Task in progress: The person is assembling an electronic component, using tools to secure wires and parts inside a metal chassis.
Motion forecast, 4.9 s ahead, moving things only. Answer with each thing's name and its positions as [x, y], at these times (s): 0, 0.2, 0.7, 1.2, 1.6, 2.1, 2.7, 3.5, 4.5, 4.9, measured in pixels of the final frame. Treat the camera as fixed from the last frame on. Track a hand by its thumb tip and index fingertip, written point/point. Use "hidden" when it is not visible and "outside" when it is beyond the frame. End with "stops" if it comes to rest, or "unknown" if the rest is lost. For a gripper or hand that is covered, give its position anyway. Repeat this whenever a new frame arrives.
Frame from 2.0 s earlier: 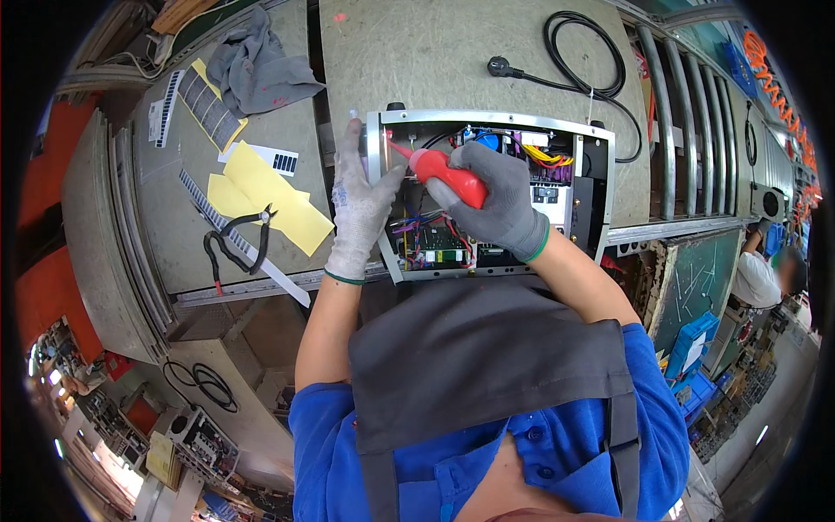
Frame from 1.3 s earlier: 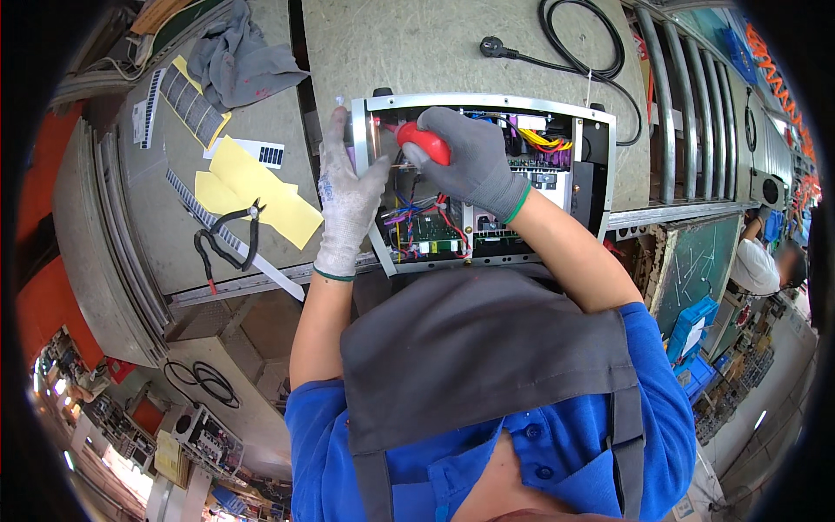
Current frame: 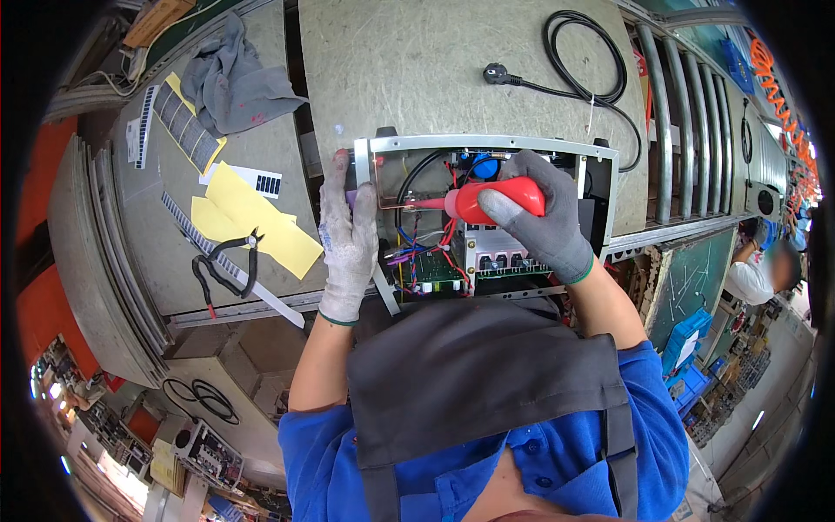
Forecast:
red glue squeeze bottle: [491, 200] [486, 199] [491, 199] [470, 185] [446, 186] [445, 185] [629, 195] [558, 222] [605, 223] [593, 213]
left hand: [364, 192]/[344, 156] [365, 191]/[344, 155] [361, 188]/[340, 156] [359, 195]/[336, 161] [372, 201]/[347, 164] [372, 201]/[348, 163] [359, 181]/[336, 151] [488, 162]/[492, 113] [457, 190]/[457, 145] [439, 213]/[440, 178]
right hand: [481, 201]/[499, 188] [480, 202]/[495, 189] [475, 205]/[495, 191] [448, 190]/[468, 176] [428, 192]/[449, 179] [424, 189]/[442, 176] [661, 199]/[653, 181] [544, 221]/[572, 226] [599, 228]/[615, 226] [585, 212]/[600, 211]

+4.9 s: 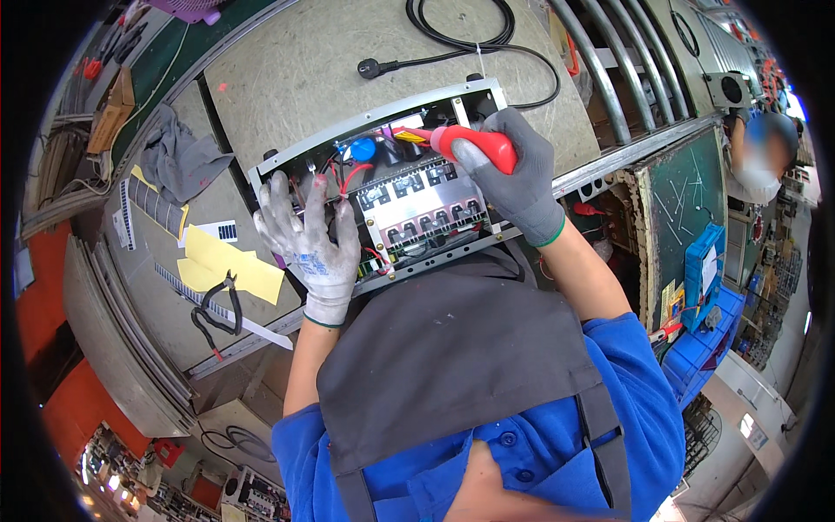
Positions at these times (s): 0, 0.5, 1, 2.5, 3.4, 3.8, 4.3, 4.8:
red glue squeeze bottle: [471, 145] [480, 144] [540, 128] [475, 186] [459, 180] [462, 177] [471, 170] [465, 258]
left hand: [342, 207]/[321, 176] [334, 208]/[314, 178] [323, 198]/[293, 165] [406, 121]/[401, 86] [402, 115]/[399, 77] [401, 125]/[394, 89] [402, 119]/[395, 85] [226, 211]/[221, 184]
right hand: [459, 147]/[480, 140] [469, 145]/[493, 139] [547, 116]/[560, 119] [459, 195]/[487, 178] [438, 186]/[467, 175] [441, 186]/[473, 170] [453, 177]/[481, 165] [471, 271]/[485, 232]

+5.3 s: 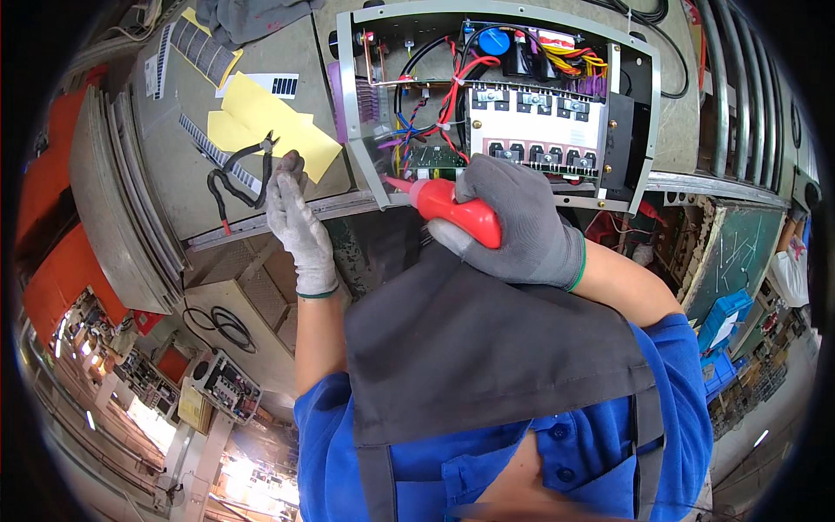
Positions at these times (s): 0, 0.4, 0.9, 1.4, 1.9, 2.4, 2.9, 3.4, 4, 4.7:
red glue squeeze bottle: [454, 209] [454, 210] [539, 204] [519, 203] [573, 200] [549, 211] [552, 221] [709, 241] [694, 247] [750, 155]
open metal chassis with circuit boards: [496, 111] [496, 111] [496, 111] [496, 111] [496, 111] [496, 111] [496, 111] [496, 111] [497, 102] [528, 12]
left hand: [281, 173]/[288, 156] [293, 165]/[296, 149] [343, 165]/[323, 131] [422, 196]/[418, 150] [410, 191]/[412, 162] [432, 187]/[433, 158] [435, 178]/[432, 165] [515, 177]/[543, 133] [520, 214]/[536, 190] outside
right hand: [439, 233]/[462, 202] [439, 231]/[462, 200] [532, 222]/[566, 197] [507, 220]/[537, 198] [566, 208]/[595, 191] [536, 226]/[568, 206] [535, 242]/[564, 212] [726, 250]/[723, 234] [716, 256]/[712, 235] [757, 173]/[757, 163]

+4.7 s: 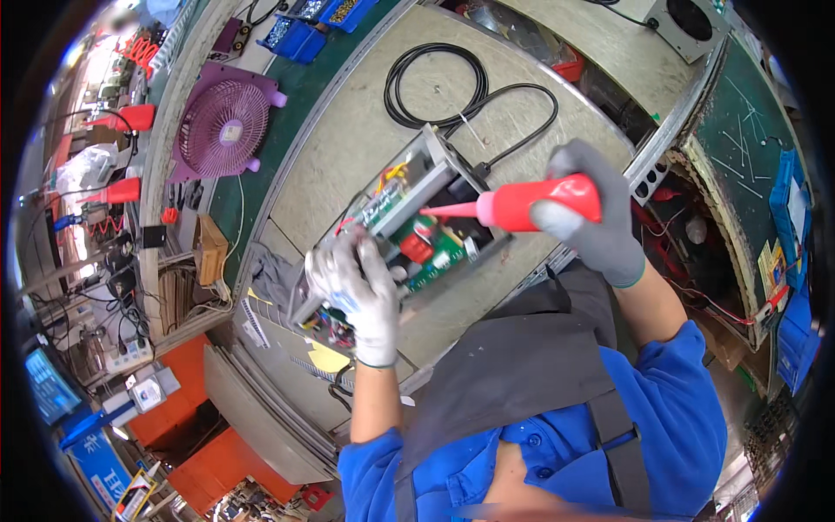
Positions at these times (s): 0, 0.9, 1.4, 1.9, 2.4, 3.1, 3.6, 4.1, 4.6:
red glue squeeze bottle: [532, 205] [509, 202] [507, 207] [500, 213] [495, 214] [395, 253] [353, 268] [342, 233] [330, 221]
open metal chassis with circuit boards: [398, 235] [406, 241] [383, 228] [377, 226] [377, 225] [381, 194] [387, 205] [386, 203] [376, 199]
left hand: [374, 240]/[358, 224] [372, 253]/[364, 244] [341, 213]/[338, 212] [336, 211]/[333, 210] [319, 223]/[321, 215] [285, 276]/[270, 256] [286, 284]/[272, 263] [283, 283]/[272, 260] [281, 273]/[269, 254]
right hand: [547, 211]/[561, 180] [496, 213]/[513, 189] [489, 218]/[512, 192] [480, 224]/[500, 200] [499, 204]/[505, 189] [393, 260]/[405, 229] [347, 278]/[357, 257] [321, 245]/[342, 221] [291, 218]/[306, 212]

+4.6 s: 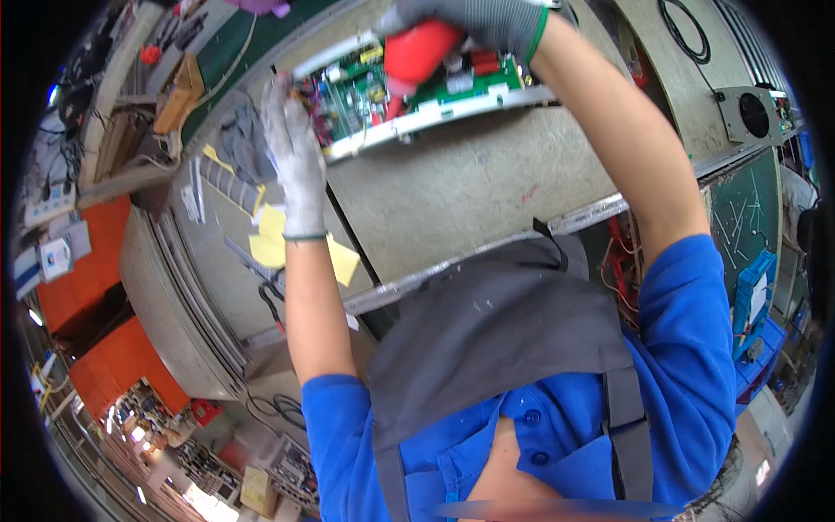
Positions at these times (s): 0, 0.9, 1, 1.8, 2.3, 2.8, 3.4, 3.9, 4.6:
red glue squeeze bottle: [417, 55] outside outside outside outside outside outside outside [627, 75]
open metal chassis with circuit boards: [424, 81] [441, 24] [448, 8] outside outside outside outside outside [473, 20]
left hand: [292, 102]/[285, 78] outside outside outside outside outside outside outside [356, 78]/[329, 40]
right hand: [379, 24]/[386, 35] outside outside outside outside outside outside outside [669, 63]/[636, 48]

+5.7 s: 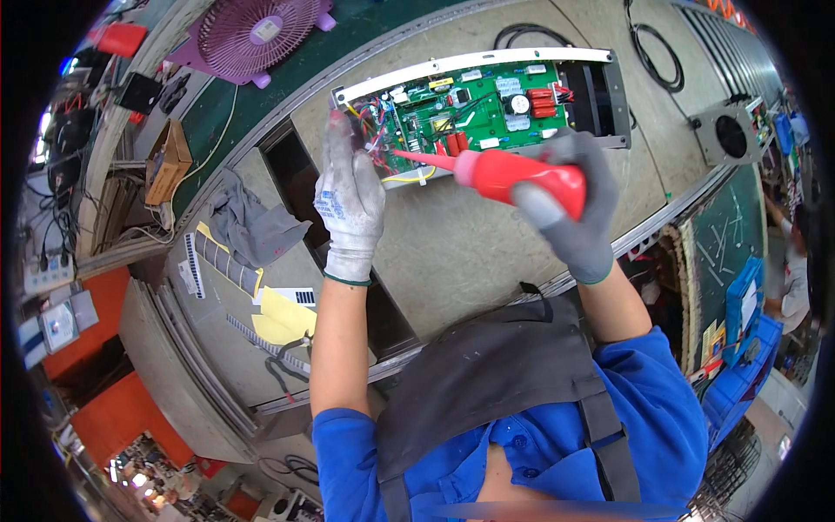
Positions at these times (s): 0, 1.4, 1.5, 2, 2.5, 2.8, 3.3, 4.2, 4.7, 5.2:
red glue squeeze bottle: [514, 179] [430, 200] [425, 196] [428, 198] [464, 191] [440, 178] [436, 170] [594, 105] [651, 143] [629, 101]
open metal chassis with circuit boards: [480, 112] [485, 114] [487, 113] [487, 112] [487, 110] [489, 109] [490, 107] [473, 96] [474, 136] [481, 145]
left hand: [358, 156]/[338, 116] [356, 161]/[336, 120] [357, 161]/[337, 121] [357, 158]/[332, 119] [355, 159]/[336, 121] [356, 159]/[329, 121] [355, 160]/[335, 118] [335, 79]/[326, 51] [346, 168]/[309, 135] [396, 259]/[349, 239]
right hand: [518, 190]/[546, 164] [416, 224]/[427, 200] [413, 220]/[424, 200] [417, 224]/[431, 206] [439, 208]/[467, 185] [426, 203]/[446, 175] [421, 191]/[433, 153] [636, 104]/[613, 91] [679, 149]/[654, 132] [646, 99]/[627, 98]

